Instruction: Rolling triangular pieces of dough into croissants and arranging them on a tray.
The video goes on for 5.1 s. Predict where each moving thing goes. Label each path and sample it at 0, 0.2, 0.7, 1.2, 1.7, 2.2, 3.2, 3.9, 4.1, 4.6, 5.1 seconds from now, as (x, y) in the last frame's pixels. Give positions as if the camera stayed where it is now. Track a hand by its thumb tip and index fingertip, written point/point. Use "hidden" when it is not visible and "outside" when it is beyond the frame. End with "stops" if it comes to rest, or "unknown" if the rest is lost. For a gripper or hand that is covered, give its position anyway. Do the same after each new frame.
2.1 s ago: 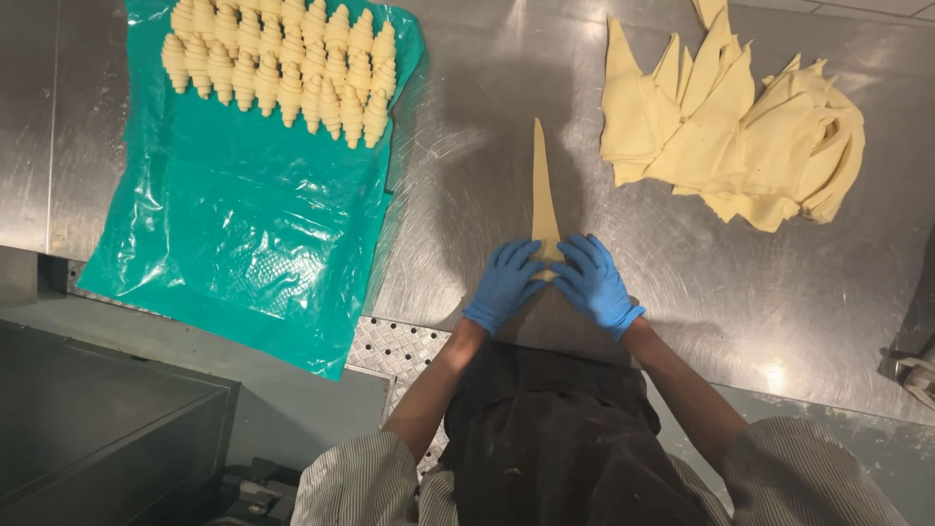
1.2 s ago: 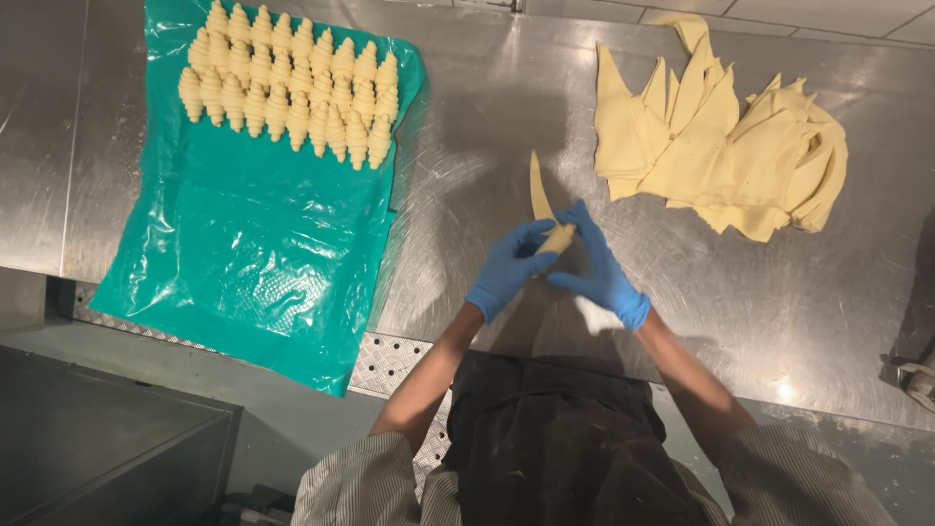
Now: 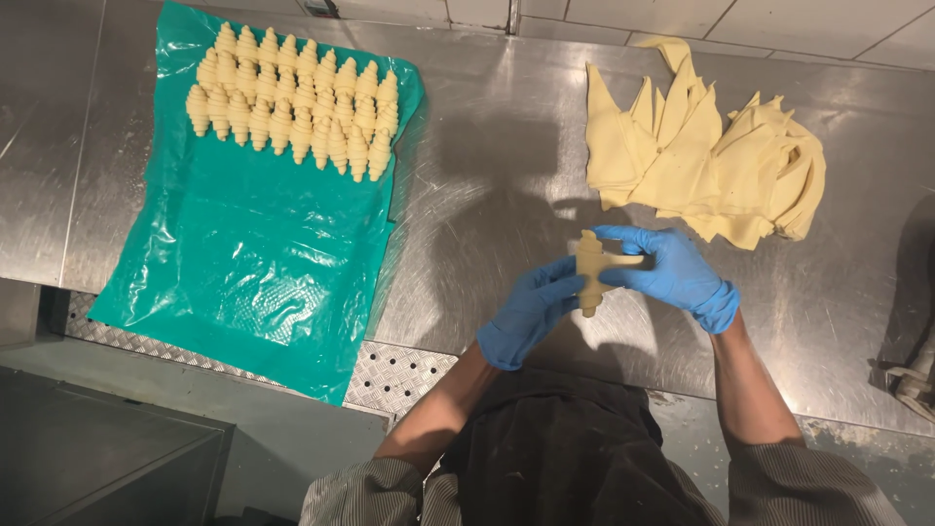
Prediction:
dough triangle rolled into a croissant: (590, 270) (591, 269) (590, 273) (590, 272) (593, 266) (591, 261) (587, 261) (542, 268) (494, 268) (355, 180) (363, 178)
left hand: (577, 278)/(591, 259) (576, 278)/(589, 256) (582, 279)/(601, 265) (586, 277)/(601, 258) (581, 269)/(597, 254) (579, 267)/(595, 252) (573, 264)/(590, 244) (523, 268)/(550, 248) (483, 272)/(505, 250) (367, 194)/(346, 174) (375, 193)/(352, 171)
right hand: (604, 281)/(598, 234) (603, 282)/(597, 231) (609, 273)/(602, 232) (604, 274)/(596, 230) (611, 273)/(602, 232) (611, 268)/(604, 224) (613, 264)/(611, 219) (568, 262)/(561, 214) (521, 261)/(518, 204) (515, 248)/(522, 215) (529, 258)/(539, 228)

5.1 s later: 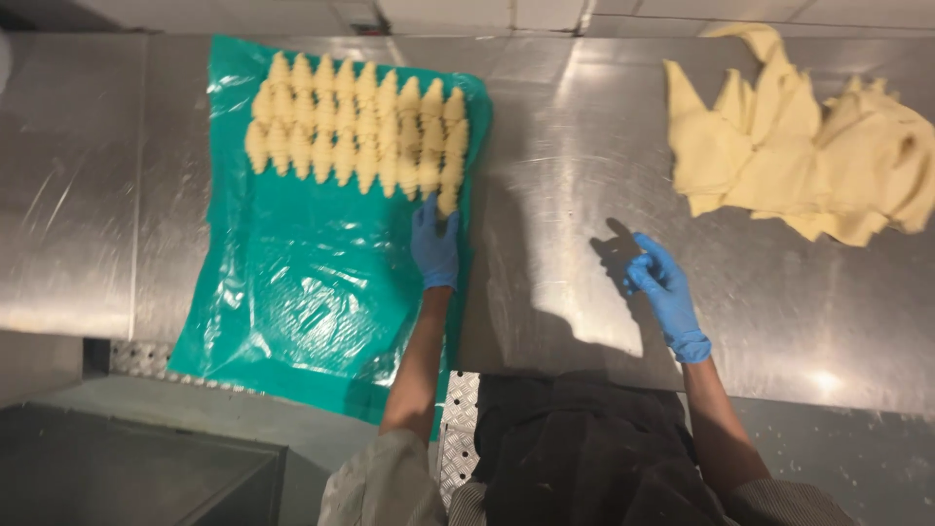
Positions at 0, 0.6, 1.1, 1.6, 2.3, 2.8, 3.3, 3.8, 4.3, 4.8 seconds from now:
flat dough triangle: hidden (810, 129) (784, 125) (851, 126) (775, 199) (674, 318) (638, 320) (659, 307) (620, 305) (622, 307)
left hand: (455, 212)/(431, 191) (547, 228)/(542, 204) (748, 344)/(745, 331) (884, 366)/(884, 345) (719, 257)/(739, 246) (670, 335)/(671, 334) (619, 350)/(630, 346) (626, 351)/(639, 344) (604, 350)/(609, 361) (654, 390)/(636, 335)
right hand: (633, 270)/(639, 237) (733, 209)/(759, 157) (749, 162)/(755, 168) (875, 96)/(864, 111) (852, 176)/(834, 193) (717, 278)/(685, 267) (645, 290)/(636, 281) (676, 260)/(656, 253) (619, 255)/(609, 251) (613, 279)/(607, 277)

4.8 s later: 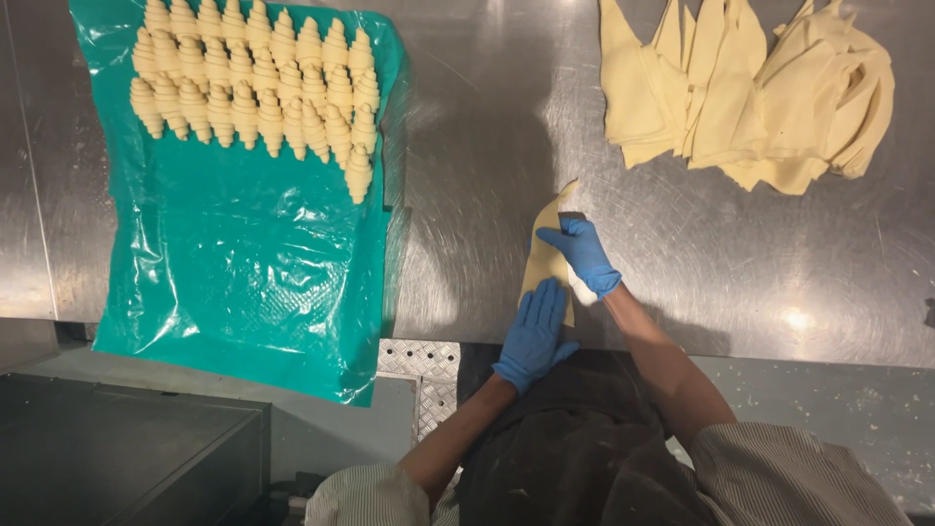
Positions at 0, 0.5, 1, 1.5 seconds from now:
flat dough triangle: (548, 263) (553, 237) (546, 223) (540, 225)
left hand: (578, 344)/(562, 291) (580, 344)/(564, 291) (583, 345)/(568, 291) (551, 327)/(500, 267)
right hand: (542, 234)/(537, 232) (553, 150)/(539, 155) (536, 89)/(523, 100) (579, 192)/(595, 150)

